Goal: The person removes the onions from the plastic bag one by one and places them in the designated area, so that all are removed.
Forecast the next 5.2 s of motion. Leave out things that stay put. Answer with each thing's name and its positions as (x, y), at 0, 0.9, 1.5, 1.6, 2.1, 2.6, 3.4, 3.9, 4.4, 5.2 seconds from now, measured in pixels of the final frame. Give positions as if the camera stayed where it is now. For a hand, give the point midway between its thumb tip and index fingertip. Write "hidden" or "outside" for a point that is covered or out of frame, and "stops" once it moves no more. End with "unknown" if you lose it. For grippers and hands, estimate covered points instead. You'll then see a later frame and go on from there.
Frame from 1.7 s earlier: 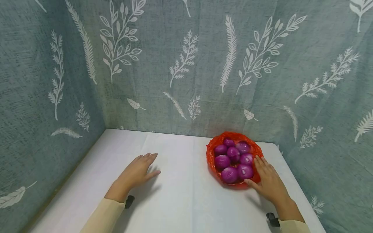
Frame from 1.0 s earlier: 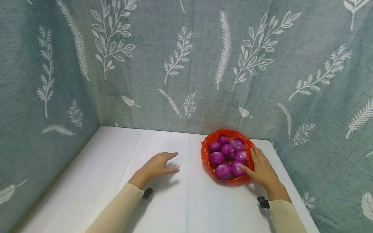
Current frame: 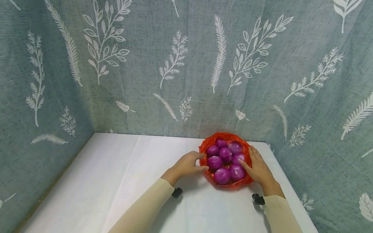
purple onion: (215, 163) (215, 162) (215, 163) (214, 163) (208, 157) (199, 155) (178, 152) (169, 149) (159, 146) (168, 150)
left hand: (202, 162) (209, 157) (211, 160) (210, 160) (204, 155) (194, 155) (173, 152) (165, 149) (155, 146) (163, 149)

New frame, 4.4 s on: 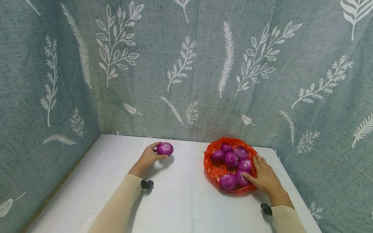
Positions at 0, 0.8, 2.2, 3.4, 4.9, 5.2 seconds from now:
purple onion: (165, 149) (174, 153) (175, 156) (178, 156) stops
left hand: (161, 149) (169, 152) (170, 154) (172, 152) (179, 149) (189, 154)

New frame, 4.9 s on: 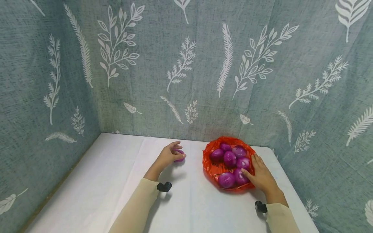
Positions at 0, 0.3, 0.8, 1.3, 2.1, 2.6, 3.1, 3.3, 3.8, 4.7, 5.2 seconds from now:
purple onion: (227, 180) (227, 180) (227, 180) (227, 180) (227, 180) (227, 180) (225, 179) (224, 178) (215, 172) (204, 168) (198, 165)
left hand: (179, 148) (188, 152) (202, 160) (211, 165) (217, 172) (220, 175) (219, 174) (217, 173) (208, 169) (198, 166) (192, 163)

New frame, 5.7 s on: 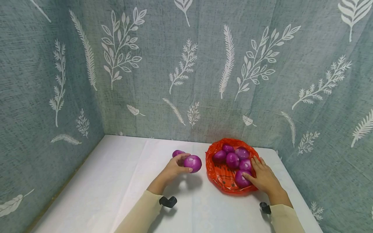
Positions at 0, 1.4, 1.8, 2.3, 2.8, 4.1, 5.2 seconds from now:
purple onion: (192, 164) (168, 153) (164, 151) (159, 153) (160, 154) stops
left hand: (187, 162) (160, 151) (157, 150) (153, 150) stops

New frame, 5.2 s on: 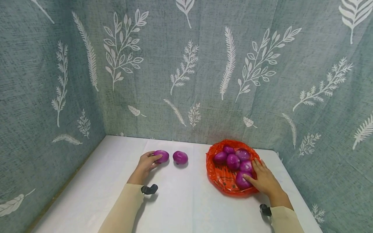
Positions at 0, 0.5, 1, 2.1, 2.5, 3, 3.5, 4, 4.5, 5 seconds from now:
left hand: (154, 153) (154, 153) (153, 153) (150, 149) (157, 144) (172, 143) (190, 152) (204, 162) (214, 165) (223, 168)

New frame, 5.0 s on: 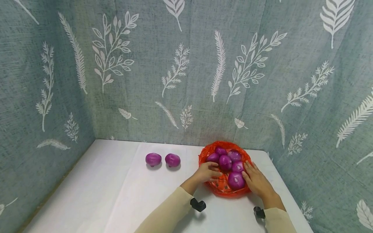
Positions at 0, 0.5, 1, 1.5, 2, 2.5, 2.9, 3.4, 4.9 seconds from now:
purple onion: (236, 181) (236, 181) (236, 181) (237, 181) (237, 181) (235, 181) (231, 178) (225, 175) (206, 171)
left hand: (215, 169) (222, 173) (226, 175) (228, 177) (230, 178) (226, 176) (222, 173) (217, 171) (199, 167)

